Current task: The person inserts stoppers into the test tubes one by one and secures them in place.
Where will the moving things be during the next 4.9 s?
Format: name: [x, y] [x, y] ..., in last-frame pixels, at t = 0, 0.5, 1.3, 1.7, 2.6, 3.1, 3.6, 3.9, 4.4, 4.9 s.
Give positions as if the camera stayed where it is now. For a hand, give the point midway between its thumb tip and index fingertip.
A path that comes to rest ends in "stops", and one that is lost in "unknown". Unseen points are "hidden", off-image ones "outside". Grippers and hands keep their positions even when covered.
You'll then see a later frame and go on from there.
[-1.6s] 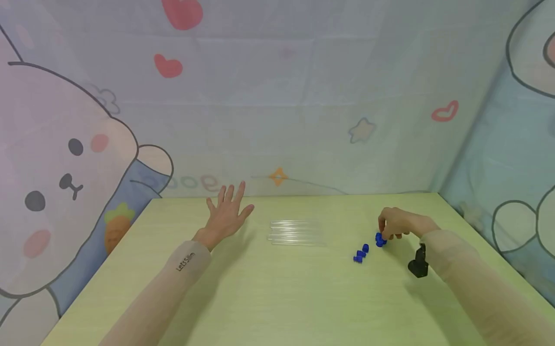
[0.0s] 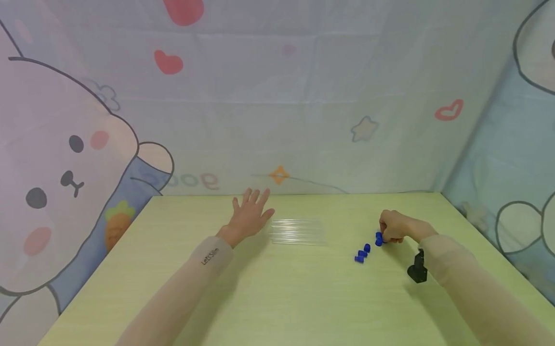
clear test tube: [297, 219] [297, 219] [301, 221] [299, 220] [299, 217] [293, 214] stops
blue stopper: [384, 240] [384, 241] hidden hidden hidden hidden hidden hidden hidden [365, 205]
left hand: [269, 198] [281, 202] [291, 217] [286, 218] [288, 218] [286, 213] stops
right hand: [377, 234] [376, 234] [378, 234] [378, 234] [378, 234] [376, 234] [378, 234] [379, 221] [368, 205] [356, 203]

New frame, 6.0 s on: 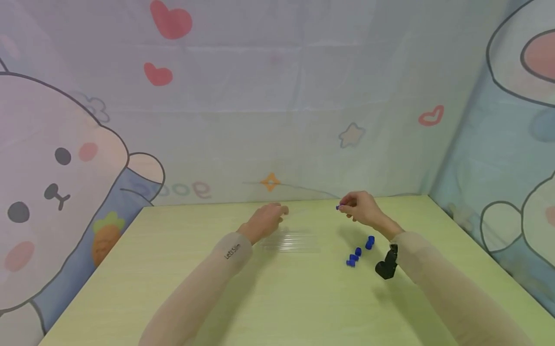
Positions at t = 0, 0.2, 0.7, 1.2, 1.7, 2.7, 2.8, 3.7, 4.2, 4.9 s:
clear test tube: [290, 213] [290, 212] [292, 212] [295, 212] [296, 211] [297, 212] [297, 211] [299, 208] stops
blue stopper: [338, 208] [336, 208] [331, 209] [328, 210] [323, 210] [321, 210] [321, 210] [322, 206] stops
left hand: [283, 215] [284, 214] [285, 213] [288, 213] [289, 213] [291, 213] [291, 213] [295, 206] [295, 211] [297, 211]
right hand: [334, 205] [331, 206] [327, 208] [324, 209] [320, 210] [318, 210] [318, 210] [318, 203] stops

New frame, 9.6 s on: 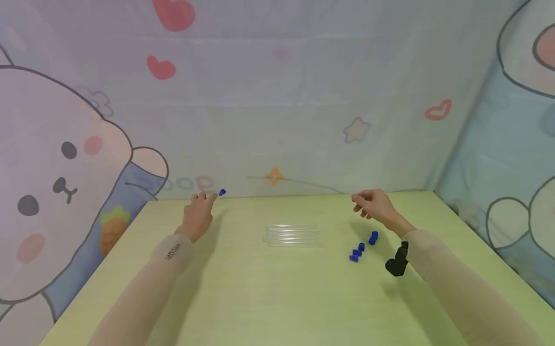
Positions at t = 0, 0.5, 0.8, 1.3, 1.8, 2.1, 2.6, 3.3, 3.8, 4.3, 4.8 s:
clear test tube: [206, 206] [192, 217] [187, 222] [187, 232] [185, 235] [186, 235] hidden hidden [187, 237] stops
blue stopper: [222, 192] [206, 201] [199, 206] [199, 214] stops
left hand: [215, 201] [201, 209] [195, 212] [196, 220] [195, 222] [195, 222] [200, 219] [232, 212] [249, 211] [267, 212] [283, 218]
right hand: [346, 198] [356, 207] [361, 218] [362, 227] stops

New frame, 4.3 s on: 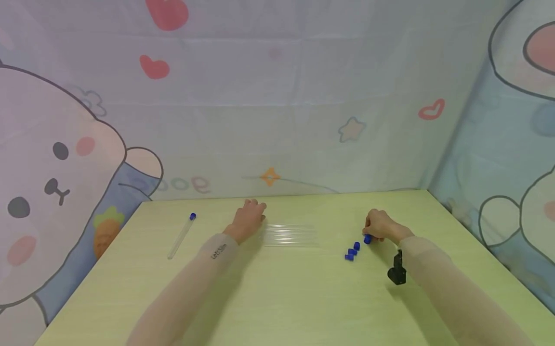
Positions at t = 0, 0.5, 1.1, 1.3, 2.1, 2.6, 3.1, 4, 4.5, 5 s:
clear test tube: [289, 226] [289, 226] [291, 222] [291, 221] [289, 219] [290, 217] [293, 216] [298, 214] stops
blue stopper: [369, 235] [369, 235] [368, 234] [368, 234] [369, 227] [358, 217] [343, 208] [328, 207] [323, 206] [320, 204]
left hand: [263, 212] [279, 218] [286, 218] [287, 215] [282, 215] [283, 214] [285, 214] [289, 211] stops
right hand: [356, 229] [357, 229] [356, 228] [356, 228] [360, 221] [353, 212] [339, 207] [326, 205] [321, 204] [319, 202]

